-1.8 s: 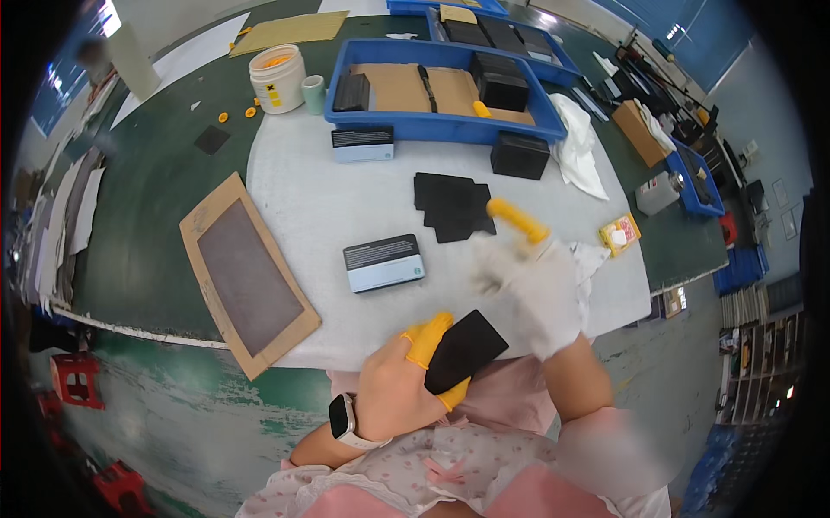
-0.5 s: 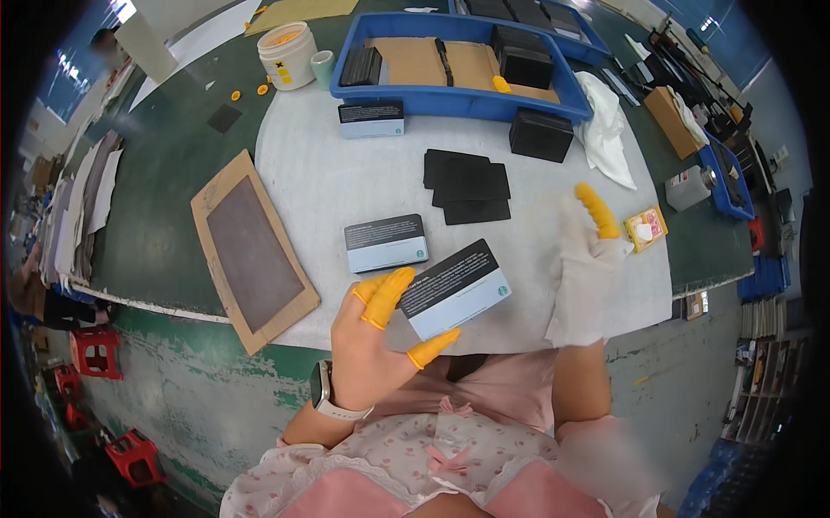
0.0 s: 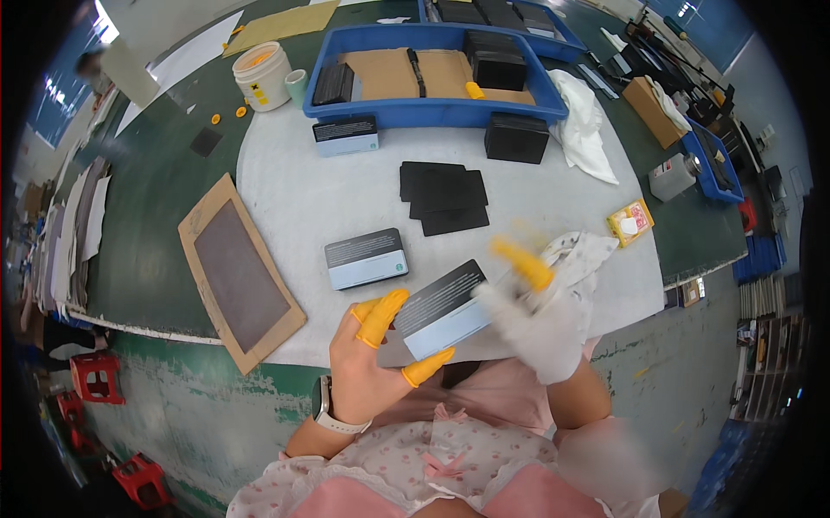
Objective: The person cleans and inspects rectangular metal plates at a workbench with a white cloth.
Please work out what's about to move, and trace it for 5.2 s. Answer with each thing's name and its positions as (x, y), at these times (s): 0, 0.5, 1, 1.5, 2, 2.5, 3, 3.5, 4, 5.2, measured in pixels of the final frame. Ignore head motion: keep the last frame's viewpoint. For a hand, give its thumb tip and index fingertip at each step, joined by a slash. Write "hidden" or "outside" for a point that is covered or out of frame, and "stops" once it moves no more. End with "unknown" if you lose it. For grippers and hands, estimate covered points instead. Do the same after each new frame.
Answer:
black and light-blue metal card: (442, 310) (470, 333) (349, 131) stops
black and light-blue metal card: (366, 258) (366, 258) (366, 258) (366, 258) (366, 258) (366, 257) (364, 258) (451, 319) (475, 295) (491, 344)
left hand: (442, 350)/(407, 293) (457, 368)/(438, 309) (329, 165)/(334, 125) (323, 161)/(308, 124) (348, 284)/(336, 236) (348, 293)/(334, 242) (355, 291)/(340, 240) (435, 356)/(423, 298) (484, 353)/(431, 288) (490, 383)/(467, 305)
right hand: (507, 271)/(506, 241) (499, 256)/(493, 219) (522, 221)/(513, 205) (524, 223)/(515, 209) (524, 227)/(515, 213) (526, 226)/(517, 213) (525, 226)/(517, 211) (515, 231)/(508, 217) (504, 257)/(499, 233) (499, 259)/(490, 240)

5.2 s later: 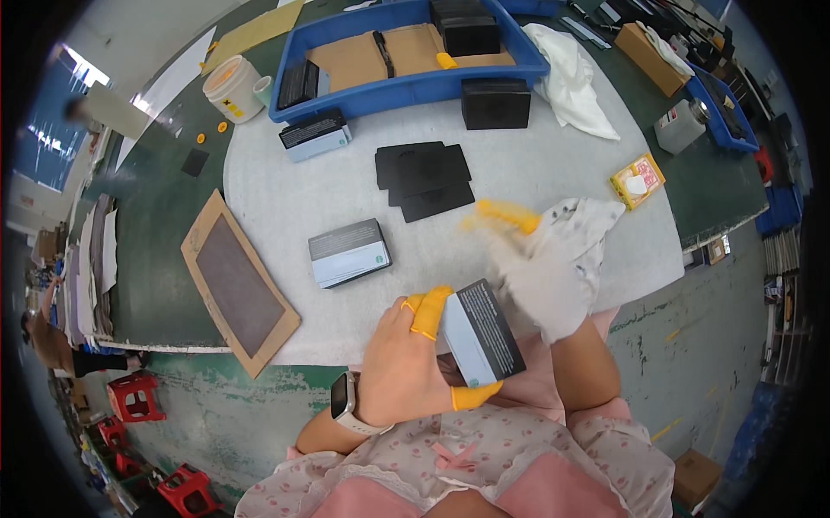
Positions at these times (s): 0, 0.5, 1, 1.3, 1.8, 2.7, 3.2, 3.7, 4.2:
black and light-blue metal card: (481, 334) (408, 299) (418, 317) (450, 294) (460, 314) (448, 299) (447, 298) (446, 293) (427, 176)
left hand: (487, 374)/(453, 294) (331, 299)/(445, 294) (330, 316)/(445, 300) (364, 326)/(487, 322) (438, 357)/(407, 294) (433, 352)/(397, 290) (433, 348)/(399, 289) (430, 344)/(397, 289) (367, 289)/(326, 222)
right hand: (480, 242)/(471, 221) (525, 226)/(537, 198) (486, 220)/(482, 194) (467, 266)/(466, 216) (465, 277)/(458, 236) (494, 227)/(478, 211) (487, 236)/(474, 221) (478, 245)/(472, 219) (458, 151)/(475, 140)

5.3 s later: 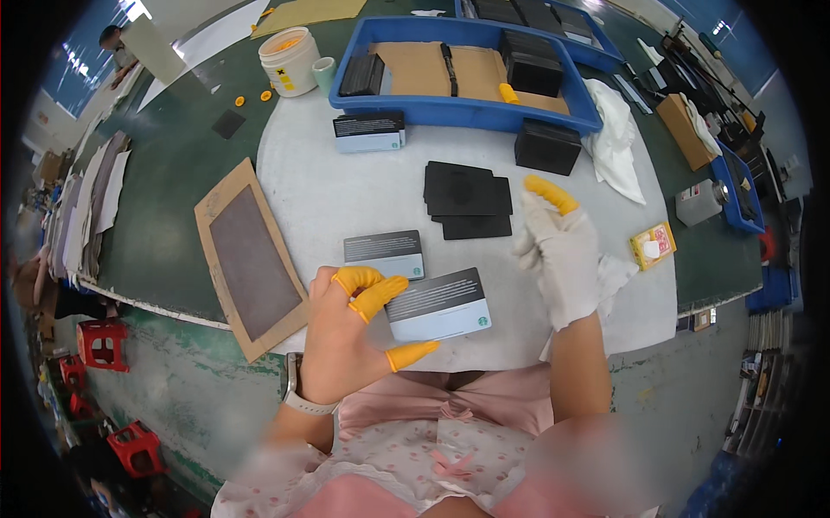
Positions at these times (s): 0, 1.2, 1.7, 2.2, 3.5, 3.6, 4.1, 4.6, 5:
black and light-blue metal card: (438, 307) (459, 304) (481, 302) (475, 337) (467, 328) (450, 314) (468, 281) (468, 275) (475, 211)
left hand: (422, 341)/(406, 285) (450, 343)/(409, 273) (469, 344)/(448, 267) (470, 379)/(448, 270) (490, 367)/(436, 290) (483, 351)/(419, 279) (468, 351)/(422, 288) (465, 343)/(426, 281) (402, 309)/(364, 251)
right hand: (517, 206)/(513, 196) (517, 309)/(501, 264) (461, 314)/(467, 294) (528, 261)/(534, 233) (512, 245)/(517, 218) (484, 303)/(492, 251) (508, 233)/(521, 202) (507, 224)/(517, 198) (520, 171)/(525, 165)

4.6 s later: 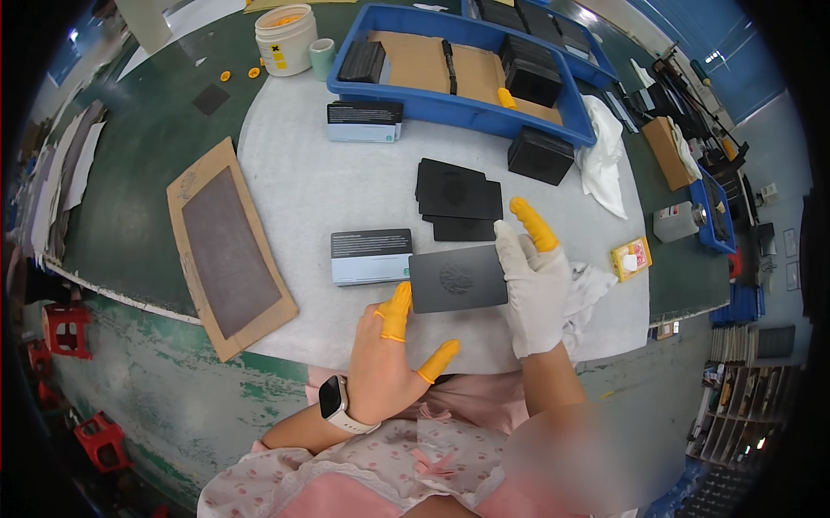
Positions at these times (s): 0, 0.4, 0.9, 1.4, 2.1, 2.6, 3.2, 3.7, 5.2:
black and light-blue metal card: (459, 278) (468, 213) (462, 208) stops
black and light-blue metal card: (371, 255) (371, 255) (372, 256) (366, 255) (439, 312) (447, 305) (474, 291) (459, 328) (433, 305)
left hand: (449, 346)/(414, 282) (388, 310)/(352, 247) (361, 288)/(341, 233) (358, 289)/(336, 237) (432, 341)/(408, 287) (446, 345)/(416, 280) (454, 338)/(456, 269) (443, 364)/(467, 294) (465, 354)/(404, 268)
right hand: (500, 229)/(509, 203) (514, 177)/(517, 171) (503, 191)/(516, 189) (496, 191)/(515, 190) (481, 247)/(479, 226) (494, 309)/(484, 262) (435, 330)/(435, 311) (493, 276)/(496, 238) (465, 294)/(469, 256)

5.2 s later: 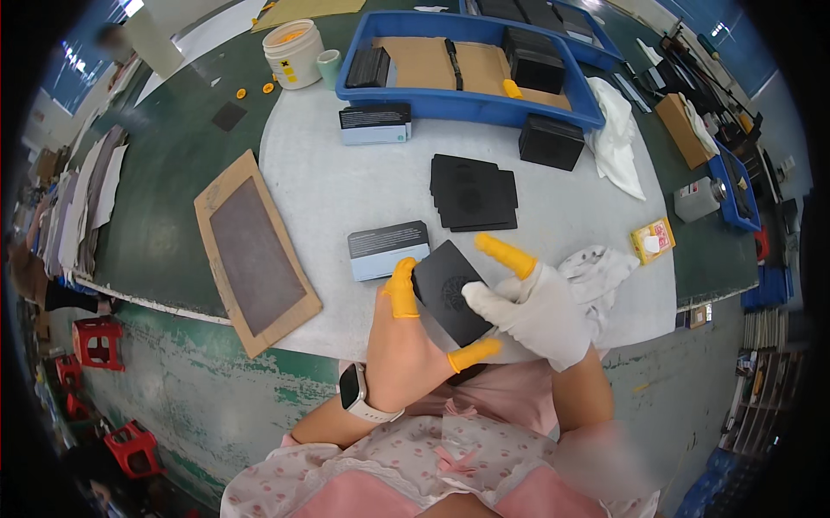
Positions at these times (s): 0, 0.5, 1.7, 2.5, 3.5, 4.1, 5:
black and light-blue metal card: (454, 294) (461, 297) (475, 203) (484, 199) stops
black and light-blue metal card: (388, 251) (388, 251) (388, 251) (388, 251) (384, 250) (394, 260) (414, 250)
left hand: (487, 341)/(422, 257) (489, 340)/(431, 265) (377, 292)/(358, 233) (379, 290)/(355, 235) (380, 290)/(350, 238) (388, 300)/(359, 247) (386, 294)/(358, 230)
right hand: (482, 280)/(486, 244) (509, 265)/(511, 233) (501, 165)/(516, 150) (515, 164)/(527, 174) (513, 173)/(519, 168) (429, 290)/(434, 207) (423, 284)/(430, 192)

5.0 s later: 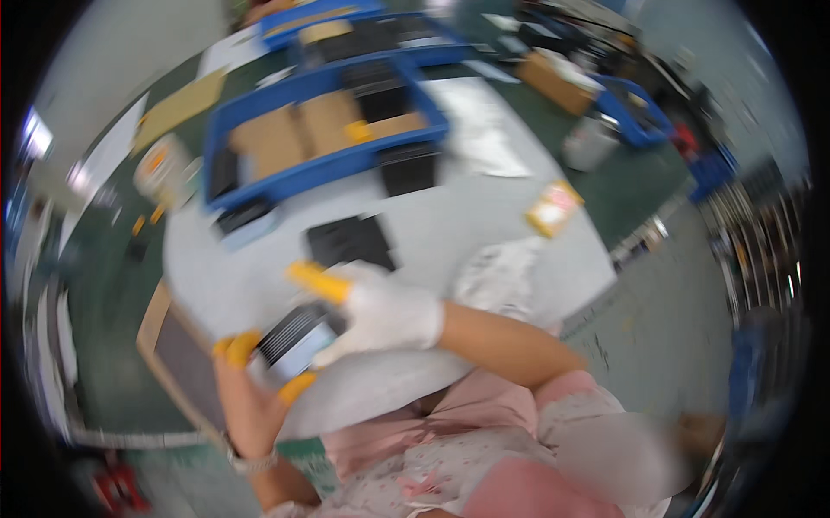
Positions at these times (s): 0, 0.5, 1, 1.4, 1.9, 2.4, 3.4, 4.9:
black and light-blue metal card: (301, 341) hidden hidden hidden hidden (361, 308) (400, 377) (377, 359)
left hand: (307, 378)/(256, 338) (257, 366)/(221, 330) (253, 358)/(213, 322) (254, 358)/(215, 322) (298, 364)/(253, 328) (352, 355)/(295, 315) (427, 415)/(355, 351) (380, 403)/(329, 355)
right hand: (325, 363)/(294, 282) (290, 341)/(262, 279) (277, 326)/(254, 271) (276, 328)/(252, 269) (269, 295)/(265, 269) (372, 300)/(358, 260) (413, 275)/(411, 232) (447, 270)/(445, 243)

